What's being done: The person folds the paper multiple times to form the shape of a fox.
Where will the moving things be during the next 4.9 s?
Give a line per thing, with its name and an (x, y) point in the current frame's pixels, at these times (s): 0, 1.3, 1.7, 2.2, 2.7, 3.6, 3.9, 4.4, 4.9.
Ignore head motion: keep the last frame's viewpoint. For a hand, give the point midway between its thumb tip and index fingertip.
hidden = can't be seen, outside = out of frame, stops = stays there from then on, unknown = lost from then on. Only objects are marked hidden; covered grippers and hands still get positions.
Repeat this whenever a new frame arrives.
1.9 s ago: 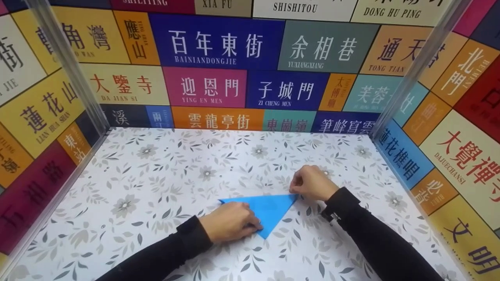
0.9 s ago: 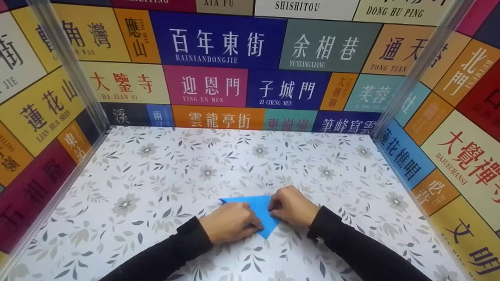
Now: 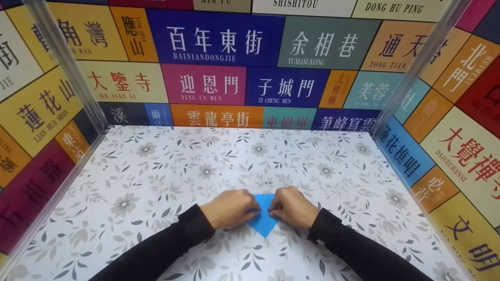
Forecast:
left hand: (263, 210) (258, 193) (259, 194) (256, 195) (251, 196) (243, 196) (240, 196) (237, 195) (238, 191)

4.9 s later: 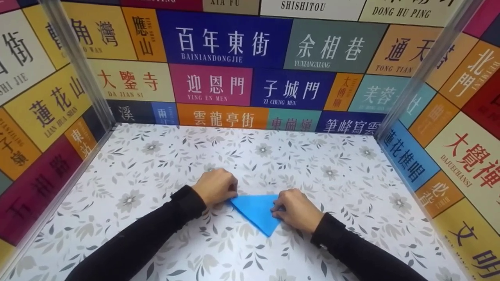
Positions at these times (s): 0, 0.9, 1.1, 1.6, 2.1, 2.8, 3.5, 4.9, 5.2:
left hand: (241, 191) (236, 190) (233, 191) (224, 190) (225, 190) (229, 188) (251, 192) (258, 194) (259, 194)

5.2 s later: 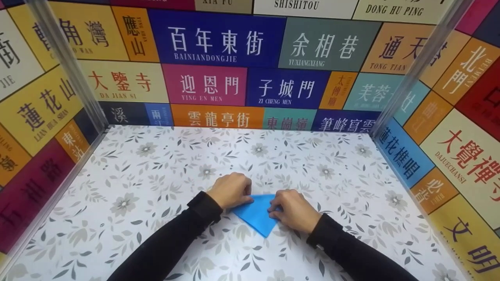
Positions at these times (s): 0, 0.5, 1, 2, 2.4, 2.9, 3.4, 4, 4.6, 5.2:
blue folded paper triangle: (262, 210) (261, 210) (257, 203) (254, 181) (255, 180) (251, 179) (250, 184) (251, 187) (251, 185) (247, 180)
left hand: (255, 195) (257, 193) (255, 185) (253, 168) (254, 167) (253, 166) (255, 170) (256, 171) (256, 171) (249, 167)
right hand: (274, 209) (273, 209) (276, 193) (267, 167) (266, 166) (263, 168) (261, 171) (260, 173) (260, 172) (265, 170)

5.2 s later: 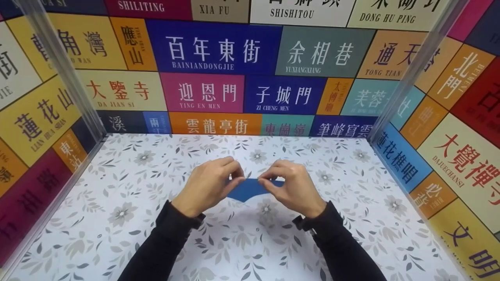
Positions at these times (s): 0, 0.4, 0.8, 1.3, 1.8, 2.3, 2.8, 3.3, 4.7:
blue folded paper triangle: (246, 188) (247, 189) (247, 189) (244, 187) (238, 182) (234, 178) (232, 174) (239, 182) (253, 192)
left hand: (248, 175) (248, 175) (248, 175) (245, 174) (238, 169) (231, 165) (228, 164) (239, 171) (257, 181)
right hand: (264, 177) (265, 176) (264, 177) (267, 176) (275, 172) (287, 166) (292, 162) (282, 166) (265, 181)

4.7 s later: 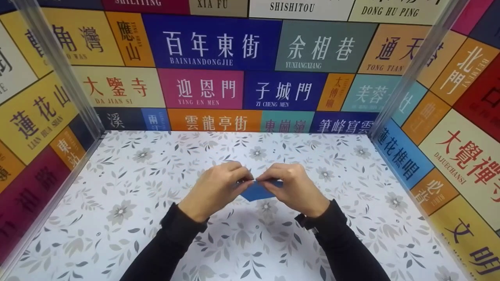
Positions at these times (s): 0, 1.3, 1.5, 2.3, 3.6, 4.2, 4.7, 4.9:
blue folded paper triangle: (252, 190) (256, 188) (257, 186) (265, 181) (267, 179) (266, 182) (263, 185) (262, 187)
left hand: (256, 179) (252, 176) (249, 174) (231, 165) (225, 161) (237, 170) (247, 178) (249, 180)
right hand: (264, 178) (270, 177) (272, 175) (279, 170) (283, 169) (281, 170) (275, 173) (274, 174)

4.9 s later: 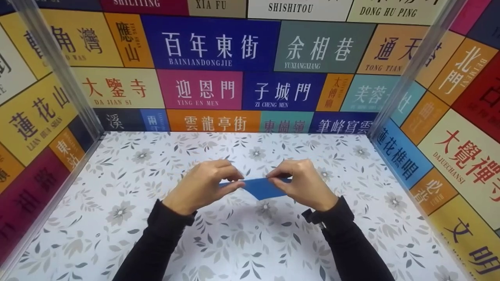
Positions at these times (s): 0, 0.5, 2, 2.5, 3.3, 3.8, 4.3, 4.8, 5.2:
blue folded paper triangle: (261, 187) (258, 190) (253, 195) (252, 201) (252, 205) (255, 208) stops
left hand: (248, 180) (247, 182) (240, 178) (238, 183) (236, 189) (235, 190) (238, 191) (248, 201) (246, 205)
right hand: (273, 175) (270, 178) (276, 175) (273, 181) (273, 184) (274, 183) (273, 182) stops

